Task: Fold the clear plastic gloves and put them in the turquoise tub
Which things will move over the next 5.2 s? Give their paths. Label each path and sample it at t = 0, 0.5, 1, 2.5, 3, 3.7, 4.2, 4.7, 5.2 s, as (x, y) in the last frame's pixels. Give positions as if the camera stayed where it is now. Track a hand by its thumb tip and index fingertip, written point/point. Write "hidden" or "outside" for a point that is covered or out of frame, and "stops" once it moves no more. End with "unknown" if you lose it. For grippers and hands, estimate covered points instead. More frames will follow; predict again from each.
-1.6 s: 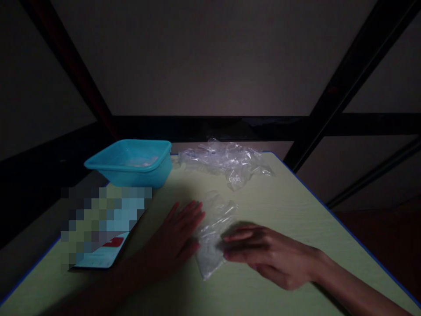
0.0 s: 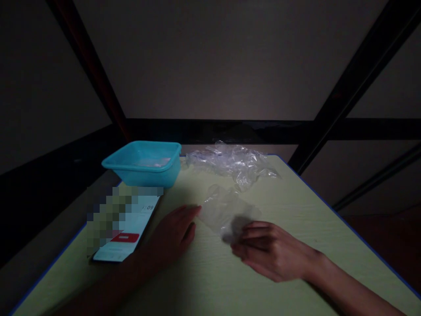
clear plastic glove: (226, 213) (227, 212) (226, 212) (220, 251) (223, 248) (228, 234) (228, 227) stops
left hand: (193, 223)/(203, 211) (190, 221)/(199, 210) (192, 221)/(198, 212) (202, 216)/(194, 218) (199, 216)/(197, 210) (203, 248)/(213, 242) (203, 258)/(217, 265) (203, 269)/(218, 275) (205, 273)/(213, 278)
right hand: (243, 258)/(233, 254) (236, 253)/(224, 246) (237, 252)/(225, 245) (242, 217)/(240, 208) (243, 215)/(242, 210) (207, 201)/(203, 202) (224, 275)/(232, 272) (227, 270)/(235, 275) (224, 269)/(232, 274)

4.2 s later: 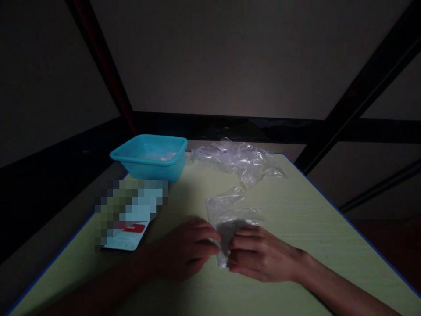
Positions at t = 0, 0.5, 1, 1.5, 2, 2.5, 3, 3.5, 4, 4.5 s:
clear plastic glove: (232, 223) (231, 222) (231, 222) (232, 223) (232, 223) (232, 221) (230, 221) (229, 220) (227, 216) (229, 212)
left hand: (206, 252)/(220, 259) (207, 263)/(221, 269) (209, 267)/(216, 271) (210, 272)/(221, 274) (211, 266)/(218, 270) (218, 249)/(220, 243) (214, 239)/(219, 237) (213, 242)/(220, 238) (208, 231)/(215, 235) (211, 217)/(209, 228)
right hand: (228, 269)/(235, 267) (230, 265)/(238, 270) (228, 264)/(235, 269) (231, 267)/(239, 274) (229, 276)/(237, 281) (232, 262)/(234, 270) (229, 256)/(223, 247) (243, 238)/(238, 238) (250, 228)/(246, 236) (246, 215)/(251, 220)

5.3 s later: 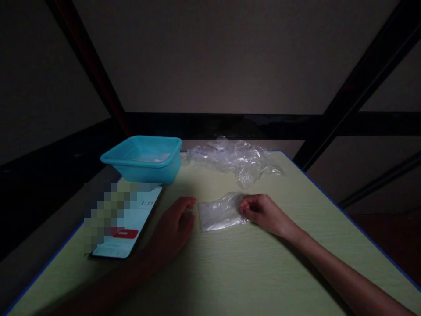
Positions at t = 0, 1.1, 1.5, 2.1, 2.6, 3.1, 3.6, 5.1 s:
left hand: (191, 214)/(196, 203) (203, 250)/(218, 222) (206, 251)/(220, 224) (206, 251)/(218, 224) (203, 250)/(218, 222) (203, 244)/(212, 213) (201, 230)/(205, 205) (210, 253)/(225, 234)
right hand: (241, 212)/(243, 216) (254, 195)/(249, 197) (207, 246)/(206, 207) unknown

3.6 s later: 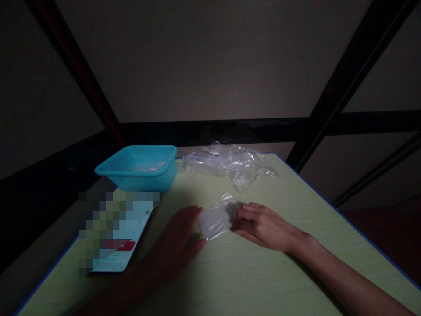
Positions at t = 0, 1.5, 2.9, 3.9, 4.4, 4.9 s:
clear plastic glove: (218, 218) (223, 225) (222, 225) (225, 225) stops
left hand: (199, 237)/(201, 211) (208, 260)/(222, 240) (205, 242)/(214, 218) (215, 258)/(225, 255) (216, 261)/(225, 260) (215, 261)/(225, 261)
right hand: (233, 232)/(239, 230) (239, 253)/(250, 261) (237, 307)/(212, 244) (241, 276)/(220, 229) (239, 254)/(225, 213) (243, 247)/(233, 236)

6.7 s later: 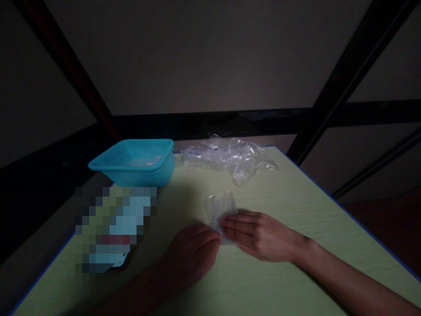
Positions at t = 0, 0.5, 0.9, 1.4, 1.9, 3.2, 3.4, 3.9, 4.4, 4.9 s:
clear plastic glove: (222, 218) (222, 221) (223, 221) (223, 212) stops
left hand: (216, 242)/(223, 247) (209, 241)/(221, 234) (206, 237)/(220, 236) (208, 228)/(211, 225) (210, 225)/(212, 206) (223, 261)/(228, 220) unknown
right hand: (233, 242)/(220, 232) (232, 243)/(219, 235) (237, 239)/(225, 234) (234, 212)/(243, 224) (233, 205)/(235, 215) (237, 210)/(230, 197) (237, 212)/(231, 194) (242, 205)/(229, 201) (231, 224)/(225, 204) (236, 247)/(224, 208)

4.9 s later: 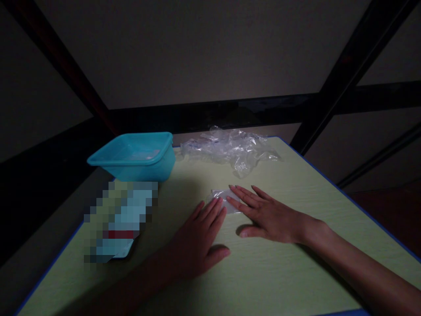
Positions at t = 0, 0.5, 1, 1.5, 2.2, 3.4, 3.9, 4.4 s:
clear plastic glove: (226, 202) (227, 206) (226, 207) (226, 206) (223, 215) (224, 239) (230, 241) (223, 215)
left hand: (226, 251)/(228, 212) (222, 242)/(225, 205) (221, 241)/(223, 208) (221, 240)/(223, 208) (213, 218)/(216, 223) (211, 217)/(209, 206) (218, 235)/(225, 232) (211, 217)/(214, 198)

